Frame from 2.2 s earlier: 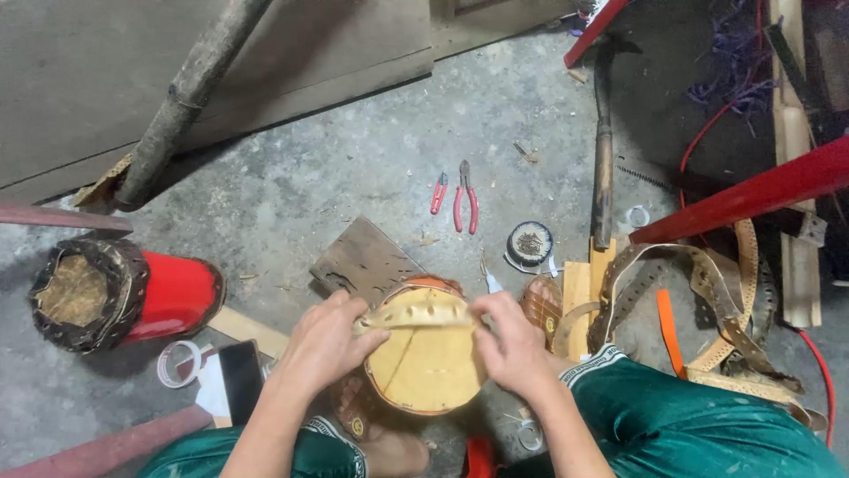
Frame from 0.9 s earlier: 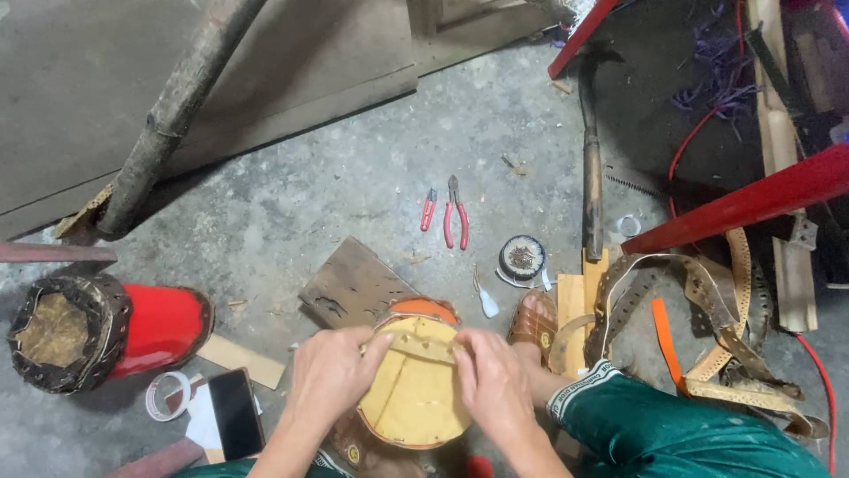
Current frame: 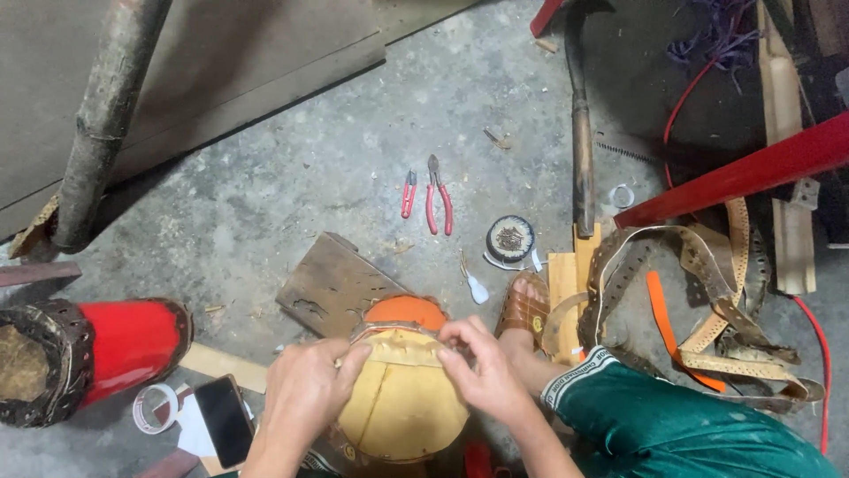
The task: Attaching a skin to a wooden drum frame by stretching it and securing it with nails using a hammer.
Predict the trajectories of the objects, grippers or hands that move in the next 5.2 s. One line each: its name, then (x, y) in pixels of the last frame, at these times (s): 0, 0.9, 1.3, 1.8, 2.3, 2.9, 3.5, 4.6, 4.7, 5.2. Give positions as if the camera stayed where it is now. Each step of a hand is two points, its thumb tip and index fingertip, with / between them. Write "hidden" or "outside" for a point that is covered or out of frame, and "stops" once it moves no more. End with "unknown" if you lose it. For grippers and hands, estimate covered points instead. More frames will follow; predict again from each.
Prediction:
pale perforated hide strip: (398, 349) (381, 354) (387, 353) (394, 349) (400, 344) (408, 342) (364, 342) (364, 331) (363, 329) (367, 324)
left hand: (360, 350)/(349, 366) (333, 367)/(338, 384) (337, 366)/(332, 377) (355, 368)/(371, 342) (378, 373)/(399, 342) (387, 366)/(397, 341) (414, 352)/(415, 348) (437, 337)/(431, 334) (438, 340)/(435, 331) (434, 333)/(430, 331)
right hand: (443, 352)/(440, 349) (441, 353)/(442, 349) (442, 352)/(441, 349) (440, 349)/(440, 345) (441, 346)/(441, 339) (442, 362)/(433, 333) (444, 350)/(441, 339) (518, 238)/(519, 234) (513, 235)/(520, 231) (513, 229)/(513, 229)

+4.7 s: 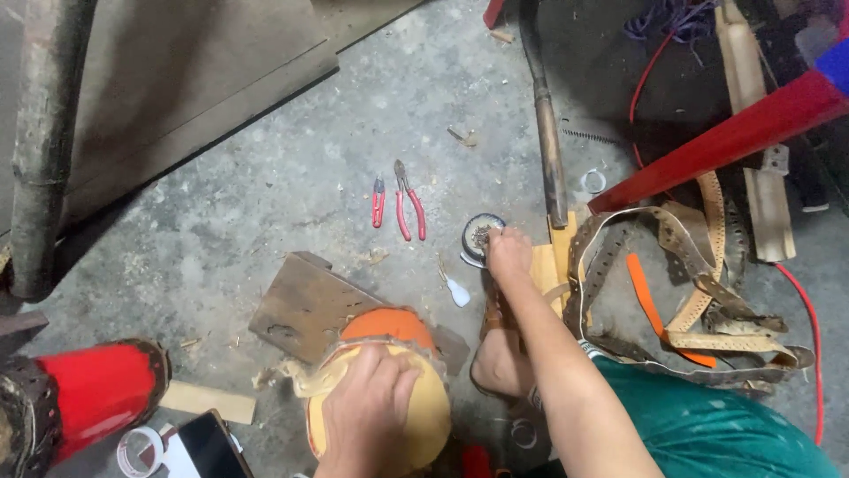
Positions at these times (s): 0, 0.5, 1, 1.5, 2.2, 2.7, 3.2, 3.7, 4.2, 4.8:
pale perforated hide strip: (332, 369) (337, 363) (330, 371) (329, 374) (340, 372) (333, 371) (326, 374) (328, 370) (328, 374) (327, 388)
small metal nail: hidden hidden (483, 233) (448, 344) (429, 363) (422, 366) (418, 368) (417, 365) (418, 367) hidden
left hand: (413, 373)/(409, 363) (409, 365)/(405, 363) (408, 368)/(405, 366) (416, 376)/(406, 362) (419, 377)/(424, 368) (414, 377)/(425, 370) (413, 376)/(419, 375) (415, 374)/(424, 372) (421, 373)/(428, 372) (405, 385)/(406, 379)
right hand: (490, 243)/(497, 238) (490, 237)/(490, 236) (494, 226)/(493, 225) (463, 352)/(449, 347) (441, 367)/(434, 364) (430, 376)/(421, 370) (425, 379)/(427, 377) (414, 373)/(423, 381) (422, 378)/(424, 379) (682, 444)/(679, 425)

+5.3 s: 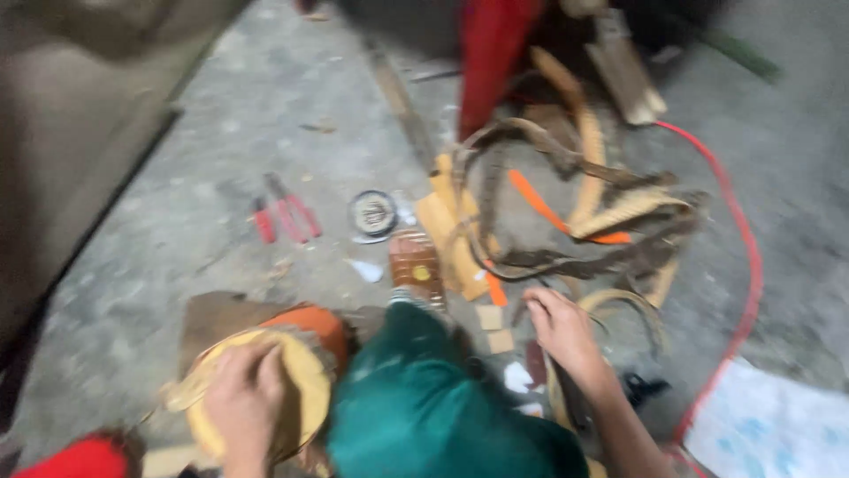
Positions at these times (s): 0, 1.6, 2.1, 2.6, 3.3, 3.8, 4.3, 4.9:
pale perforated hide strip: (202, 377) (222, 364) (223, 360) (220, 369) (213, 375) (217, 379) (227, 368) (227, 377)
claw hammer: (545, 332) hidden hidden (813, 269) (342, 359) (346, 351) (330, 315) (313, 276)
left hand: (274, 355)/(270, 350) (295, 332)/(297, 339) (297, 332)/(300, 339) (293, 335)/(295, 341) (278, 350)/(280, 350) (280, 350)/(284, 351) (309, 347)/(309, 347) (291, 351)/(288, 358)

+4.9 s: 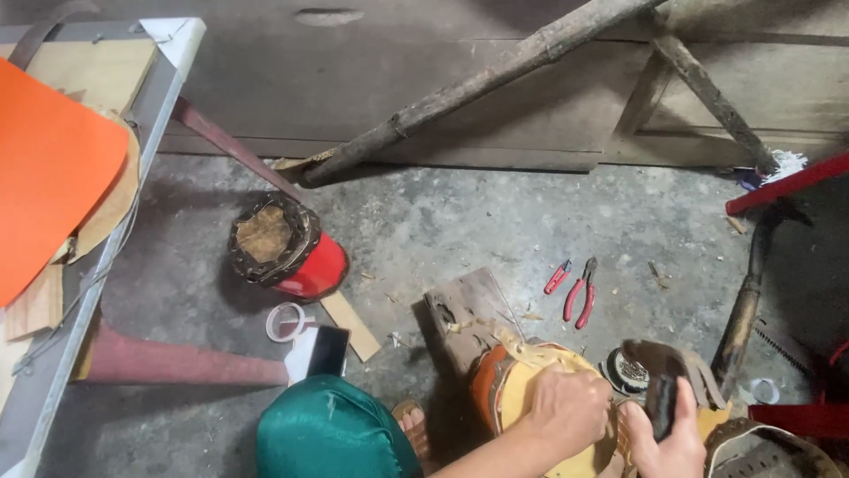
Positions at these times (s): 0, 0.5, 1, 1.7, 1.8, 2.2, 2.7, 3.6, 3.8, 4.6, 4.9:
claw hammer: (665, 382) (654, 378) (651, 377) (679, 459) (656, 450) (663, 452) (691, 469) (689, 475) (658, 451) (679, 467) (672, 465)
left hand: (606, 403)/(595, 402) (617, 398)/(606, 401) (609, 399)/(605, 404) (609, 393)/(611, 399) (608, 393)/(611, 396) (609, 394)/(609, 397) (603, 394)/(607, 397) stops
right hand: (631, 414)/(675, 383) (629, 410)/(666, 377) (626, 410)/(663, 377) outside/(680, 453) outside/(668, 456) outside/(665, 474) outside/(683, 460) outside/(679, 475) outside/(654, 464) outside/(665, 448) outside/(675, 466)

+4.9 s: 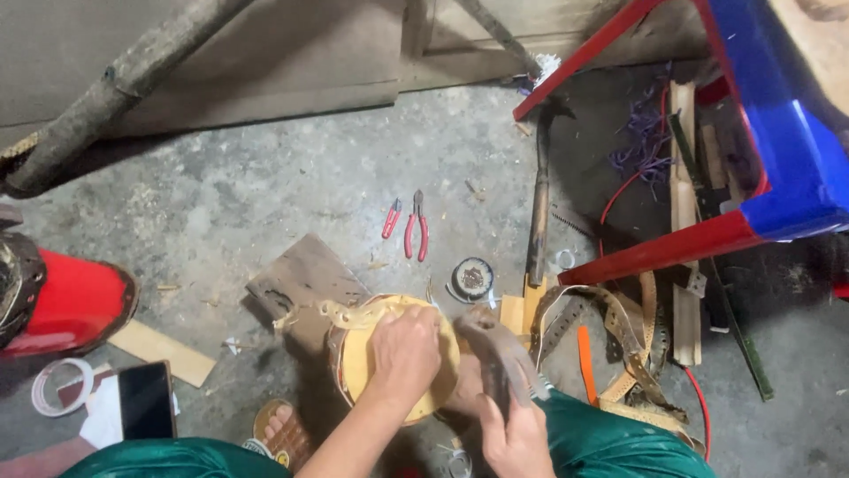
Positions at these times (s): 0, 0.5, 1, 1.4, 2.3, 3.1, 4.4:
claw hammer: (497, 358) (496, 355) (498, 361) (490, 358) (493, 354) (482, 355) (480, 348)
right hand: (485, 403)/(499, 358) (486, 399)/(501, 354) (479, 404)/(494, 358) (474, 389)/(471, 327) (482, 401)/(497, 355) (471, 397)/(482, 345) (473, 387)/(488, 342)

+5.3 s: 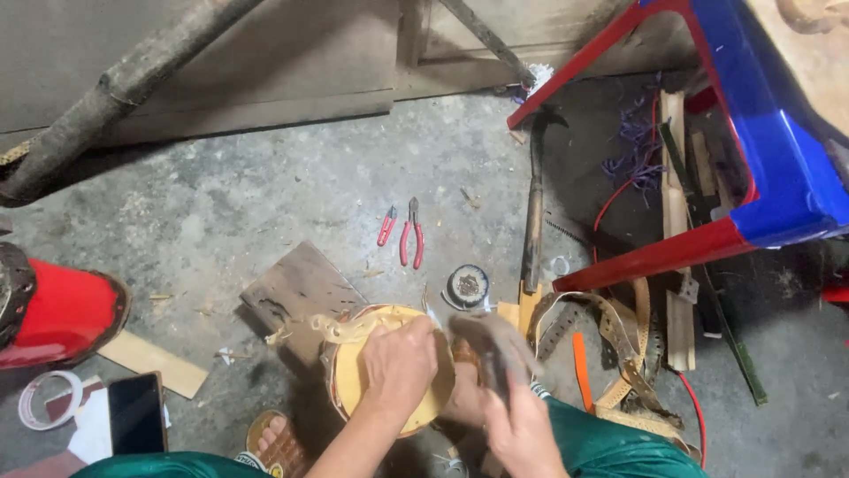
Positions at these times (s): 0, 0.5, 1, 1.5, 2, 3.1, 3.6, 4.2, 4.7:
claw hammer: (495, 355) (479, 353) (503, 349) (489, 358) (500, 361) (490, 363) (478, 367) (502, 370) (496, 365)
right hand: (489, 401)/(496, 359) (479, 399)/(483, 354) (492, 400)/(506, 357) (474, 400)/(478, 340) (488, 408)/(499, 364) (474, 408)/(486, 360) (471, 406)/(483, 360) (487, 419)/(505, 373) (486, 408)/(500, 360)

